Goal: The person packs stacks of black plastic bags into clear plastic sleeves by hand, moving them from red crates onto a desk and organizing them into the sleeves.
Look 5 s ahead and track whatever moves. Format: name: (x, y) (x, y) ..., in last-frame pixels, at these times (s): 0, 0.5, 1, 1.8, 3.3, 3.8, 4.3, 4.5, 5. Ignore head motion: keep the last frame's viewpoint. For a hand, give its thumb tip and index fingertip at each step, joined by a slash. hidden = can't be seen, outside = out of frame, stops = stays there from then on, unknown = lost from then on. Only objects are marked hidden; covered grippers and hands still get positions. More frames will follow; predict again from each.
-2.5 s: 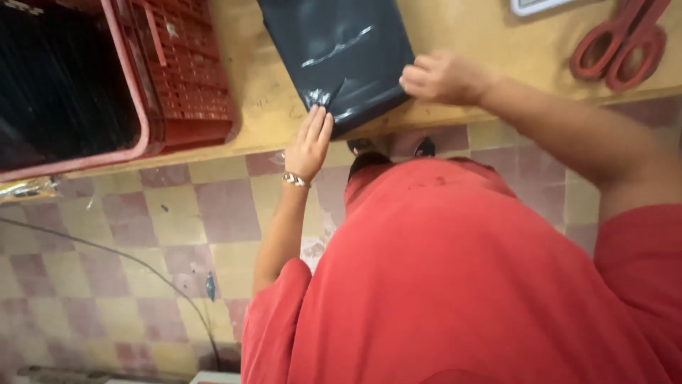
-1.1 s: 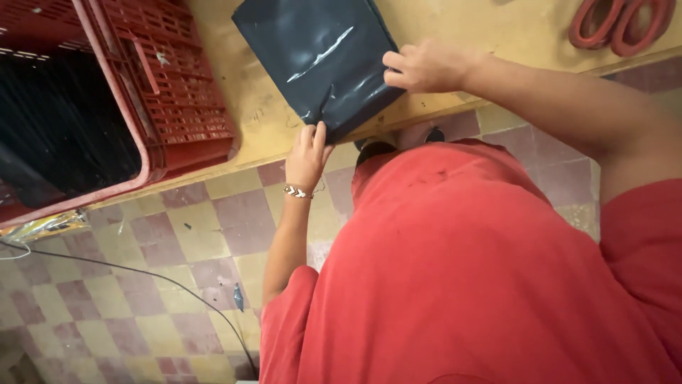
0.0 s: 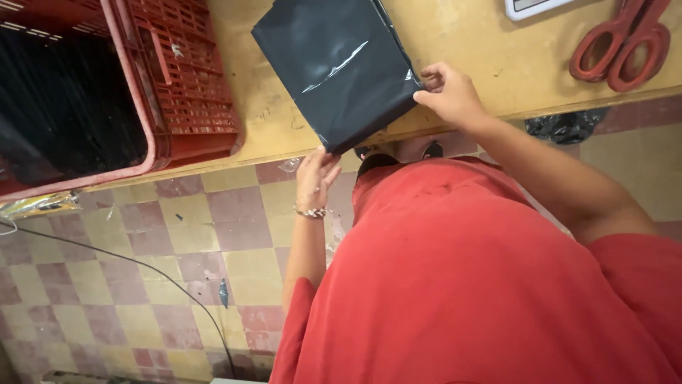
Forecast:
stack of black plastic bags: (336, 64) (337, 67) (339, 70) (394, 58) (397, 46) stops
left hand: (319, 145)/(325, 146) (327, 132)/(326, 137) (311, 127)/(313, 130) outside outside outside outside outside outside
right hand: (417, 95)/(420, 74) (397, 61)/(413, 76) (373, 56)/(392, 57) (405, 21)/(431, 11) outside outside outside outside outside

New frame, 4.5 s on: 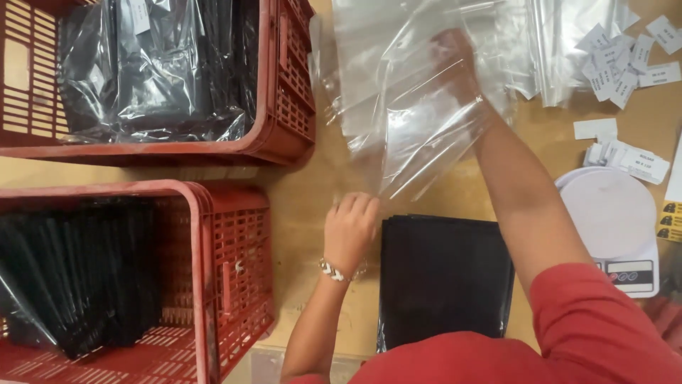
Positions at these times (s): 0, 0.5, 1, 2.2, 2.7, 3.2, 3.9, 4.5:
clear plastic sleeve: (416, 101) (415, 133) (418, 180) (411, 196) (436, 209) (454, 211) (442, 170) (438, 167)
left hand: (368, 211)/(372, 210) (379, 201)/(377, 202) (363, 209)/(370, 209) (345, 223)/(340, 231) (362, 228)/(350, 235) (383, 236)/(370, 238) (378, 225)/(378, 226) (383, 210)/(375, 209)
right hand: (437, 52)/(439, 40) (401, 197)/(411, 192) (428, 219)/(440, 216) (510, 201)/(513, 205) (547, 207)/(557, 198) (586, 199)/(589, 213) (503, 230)/(503, 222) (487, 213)/(486, 216)

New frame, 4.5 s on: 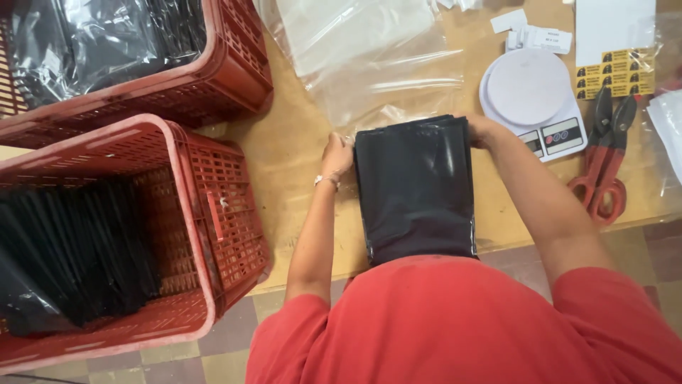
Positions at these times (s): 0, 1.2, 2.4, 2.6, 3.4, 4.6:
clear plastic sleeve: (389, 85) (403, 95) (404, 107) (402, 110) (403, 112) (403, 105)
left hand: (350, 138)/(344, 141) (366, 144)/(351, 150) (358, 169)/(354, 166) (347, 175)/(351, 165) (353, 162)/(346, 167) (354, 151)/(353, 143)
right hand: (441, 119)/(442, 123) (446, 129)/(462, 121) (465, 124)/(472, 131) (465, 121)/(473, 128) (443, 135)/(438, 131) (449, 132)/(445, 125)

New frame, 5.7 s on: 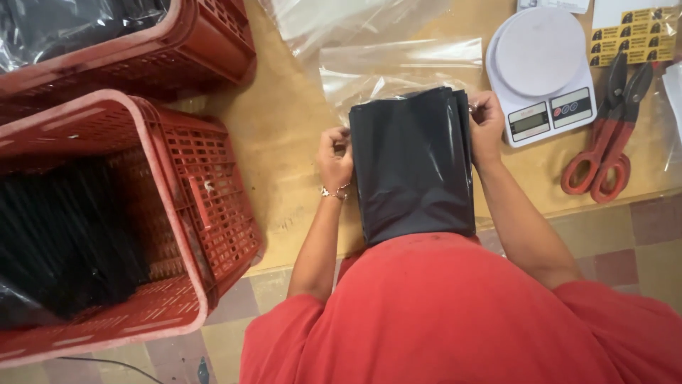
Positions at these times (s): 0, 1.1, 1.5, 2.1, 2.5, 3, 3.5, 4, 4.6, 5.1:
clear plastic sleeve: (402, 77) (399, 81) (400, 88) (409, 90) (405, 97) (400, 105) (407, 125) (409, 141) (407, 121) (406, 120)
left hand: (349, 139)/(344, 137) (355, 127)/(342, 140) (346, 135)/(343, 144) (366, 125)/(346, 119) (354, 144)/(347, 128) (358, 153)/(354, 139) (335, 142)/(362, 140) (349, 150)/(359, 150) (352, 180)/(355, 175) (348, 182)/(345, 183)
right hand: (460, 103)/(475, 106) (454, 99)/(474, 106) (474, 110)/(470, 110) (452, 104)/(443, 101) (438, 112)/(435, 116) (447, 129)/(437, 125) (443, 145)/(432, 140) (457, 163)/(450, 159) (459, 160)/(454, 144) (474, 150)/(472, 148)

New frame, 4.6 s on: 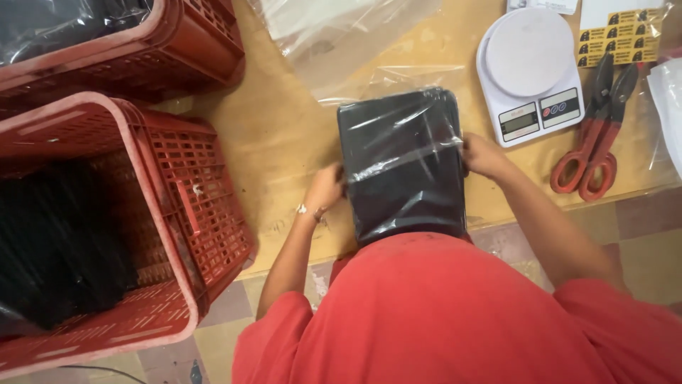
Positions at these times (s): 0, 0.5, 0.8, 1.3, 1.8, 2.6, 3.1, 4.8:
stack of black plastic bags: (403, 165) (402, 164) (403, 170) (402, 169) (405, 175) (410, 167) (388, 199) (303, 161)
clear plastic sleeve: (401, 123) (401, 122) (402, 151) (400, 159) (404, 170) (409, 165) (388, 194) (316, 174)
left hand: (347, 182)/(350, 177) (343, 185)/(340, 185) (349, 222)/(345, 222) (351, 218)/(346, 204) (376, 186)/(348, 162) (371, 218)/(359, 202) (366, 270)/(356, 256) (374, 263)/(383, 276)
right hand: (453, 161)/(447, 145) (467, 152)/(466, 150) (470, 194)/(469, 191) (470, 200)/(472, 185) (437, 167)/(450, 139) (446, 209)/(458, 186) (434, 233)/(442, 229) (567, 2)/outside

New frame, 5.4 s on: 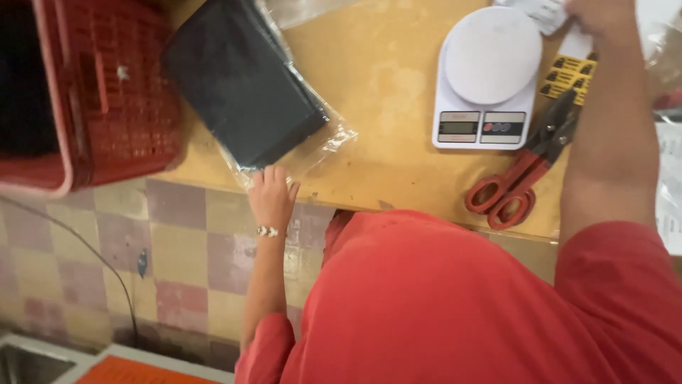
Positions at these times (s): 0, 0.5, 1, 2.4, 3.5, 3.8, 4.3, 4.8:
stack of black plastic bags: (245, 83) (248, 95) (242, 99) (262, 86) (270, 153) (204, 104) outside outside
clear plastic sleeve: (256, 94) (261, 102) (257, 103) (281, 90) (280, 158) (219, 105) outside outside
small white paper label: hidden outside (337, 177) (240, 67) (240, 148) (187, 73) outside outside
left hand: (297, 184)/(280, 182) (293, 177)/(284, 182) (284, 176)/(275, 183) (290, 205)/(291, 199) (218, 215)/(219, 194) (88, 228)/(92, 200) outside outside

